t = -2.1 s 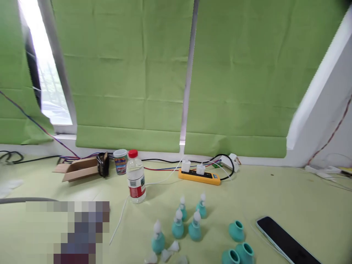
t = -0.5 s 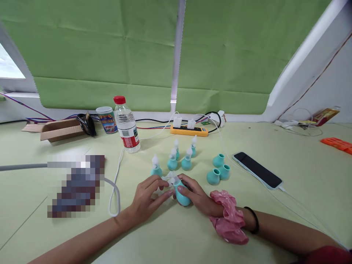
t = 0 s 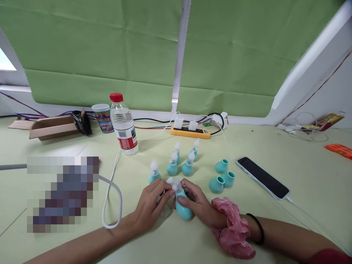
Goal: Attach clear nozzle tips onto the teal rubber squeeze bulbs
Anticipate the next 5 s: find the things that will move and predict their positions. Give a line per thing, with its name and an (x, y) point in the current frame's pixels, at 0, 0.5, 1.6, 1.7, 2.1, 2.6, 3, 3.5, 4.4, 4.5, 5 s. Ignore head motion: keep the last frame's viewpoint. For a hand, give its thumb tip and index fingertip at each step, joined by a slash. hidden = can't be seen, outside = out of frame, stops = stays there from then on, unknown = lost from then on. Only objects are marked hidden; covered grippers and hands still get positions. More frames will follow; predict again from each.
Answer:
teal rubber squeeze bulb: (184, 207) (185, 213) (183, 214) (183, 213) (184, 214) (184, 214) (184, 212) (185, 212) (189, 213) (191, 214) (190, 209)
clear nozzle tip: (177, 187) (178, 193) (177, 194) (176, 193) (176, 194) (177, 193) (177, 191) (179, 193) (181, 195) (181, 198) (177, 202)
left hand: (169, 192)/(172, 196) (173, 197)/(174, 199) (170, 198)/(169, 204) (170, 196)/(169, 204) (169, 198)/(170, 205) (169, 197)/(171, 204) (170, 196)/(171, 200) (170, 196)/(172, 202) (173, 202)/(174, 207) (171, 206)/(173, 211) (166, 195)/(161, 203)
right hand: (177, 199)/(179, 197) (178, 207)/(181, 204) (177, 206)/(180, 206) (177, 205)/(180, 204) (176, 207)/(178, 206) (177, 205)/(180, 205) (177, 204)/(181, 203) (179, 204)/(182, 203) (182, 207)/(181, 206) (186, 211)/(181, 210) (180, 215)/(181, 209)

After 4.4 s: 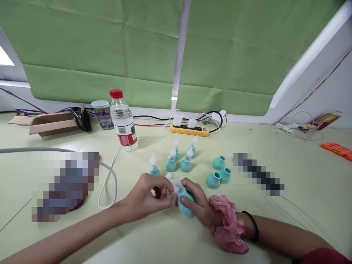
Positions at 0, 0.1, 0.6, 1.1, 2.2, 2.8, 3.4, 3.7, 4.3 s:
teal rubber squeeze bulb: (186, 204) (187, 204) (187, 200) (185, 220) (199, 191) (201, 172) stops
teal rubber squeeze bulb: (185, 164) (185, 164) (185, 164) (185, 164) (185, 164) (185, 164) (187, 158) (194, 203) (186, 198)
clear nozzle tip: (189, 153) (189, 153) (189, 153) (189, 153) (189, 153) (189, 153) (199, 147) (174, 199) (169, 189)
left hand: (171, 194)/(172, 199) (169, 198)/(171, 203) (164, 189)/(160, 196) (183, 212)/(169, 220) (181, 216)/(184, 194) (175, 201)/(179, 197) (172, 203)/(179, 199) (163, 202)/(164, 195) (171, 194)/(163, 202)
right hand: (180, 199)/(179, 198) (183, 203)/(178, 202) (177, 206)/(179, 202) (173, 227)/(178, 225) (195, 194)/(197, 189) (194, 164)/(195, 155) (195, 152)/(195, 153) (176, 211)/(172, 196) (175, 197)/(180, 199)

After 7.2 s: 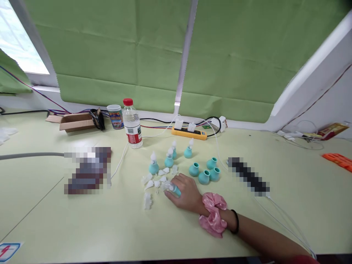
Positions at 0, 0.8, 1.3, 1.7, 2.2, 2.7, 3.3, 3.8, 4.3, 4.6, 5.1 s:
teal rubber squeeze bulb: (177, 191) (178, 191) (178, 196) (174, 188) (177, 181) (181, 174) (181, 174) (179, 177) (179, 178) (181, 179) (182, 176)
right hand: (167, 191)/(173, 189) (170, 191)/(174, 191) (168, 191)/(169, 191) (169, 187)/(171, 182) (172, 190)/(172, 188) (177, 177)/(177, 171) (182, 183)/(182, 193) (173, 178)/(174, 177) (172, 179)/(172, 178) (172, 178)/(171, 178) (175, 177)/(174, 176)

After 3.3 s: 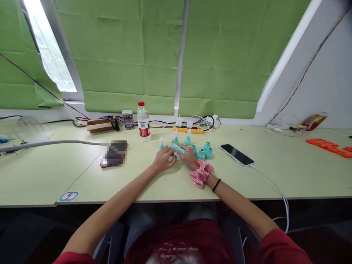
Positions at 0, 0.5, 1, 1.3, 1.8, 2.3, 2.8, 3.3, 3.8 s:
teal rubber squeeze bulb: (181, 150) (180, 152) (180, 152) (181, 151) (182, 150) (177, 158) (185, 149) (188, 140) (185, 149)
left hand: (176, 156)/(174, 157) (171, 149)/(173, 149) (170, 149)/(171, 150) (165, 144)/(167, 144) (170, 151)/(172, 152) (173, 152)/(169, 160) (168, 145)/(166, 154) (179, 158)/(178, 152) (179, 162)/(181, 158)
right hand: (182, 156)/(183, 164) (176, 152)/(177, 153) (175, 152)/(175, 153) (175, 150)/(174, 151) (177, 150)/(176, 151) (171, 160)/(170, 159) (177, 149)/(179, 148) (185, 141)/(185, 135) (183, 145)/(185, 145)

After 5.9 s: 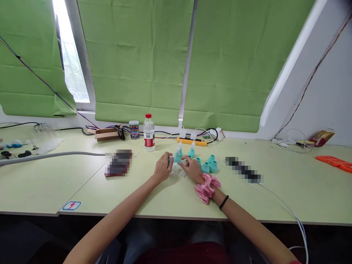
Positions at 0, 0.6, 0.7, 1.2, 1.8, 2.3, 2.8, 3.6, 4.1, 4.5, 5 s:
teal rubber squeeze bulb: (170, 159) (179, 170) (180, 170) (183, 164) (183, 164) (182, 164) (182, 164) (182, 166) (182, 166) (182, 164) (186, 162)
left hand: (173, 158)/(173, 156) (177, 159)/(173, 161) (176, 159)/(173, 161) (176, 159)/(177, 160) (176, 161)/(177, 161) (177, 162)/(179, 162) (177, 161)/(179, 160) (175, 162)/(176, 164) (177, 163)/(179, 160) (177, 160)/(178, 160) (176, 163)/(177, 164)

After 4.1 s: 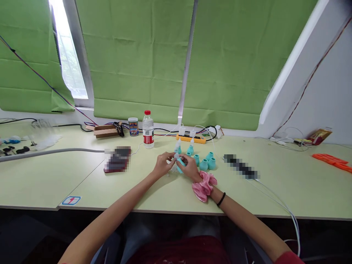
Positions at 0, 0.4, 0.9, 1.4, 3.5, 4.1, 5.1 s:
teal rubber squeeze bulb: (180, 163) (181, 160) (184, 158) (179, 166) (201, 148) hidden (201, 154)
clear nozzle tip: hidden hidden hidden hidden (178, 145) (177, 141) (174, 153)
left hand: (176, 159)/(178, 156) (175, 157)/(177, 156) (175, 159)/(175, 161) (176, 157)/(169, 166) (186, 204)/(195, 199) (182, 143)/(180, 142) (178, 154)/(174, 157)
right hand: (178, 161)/(177, 157) (178, 159)/(178, 154) (181, 157)/(181, 152) (172, 167)/(173, 163) (205, 143)/(204, 141) (188, 145)/(186, 144) (174, 161)/(179, 160)

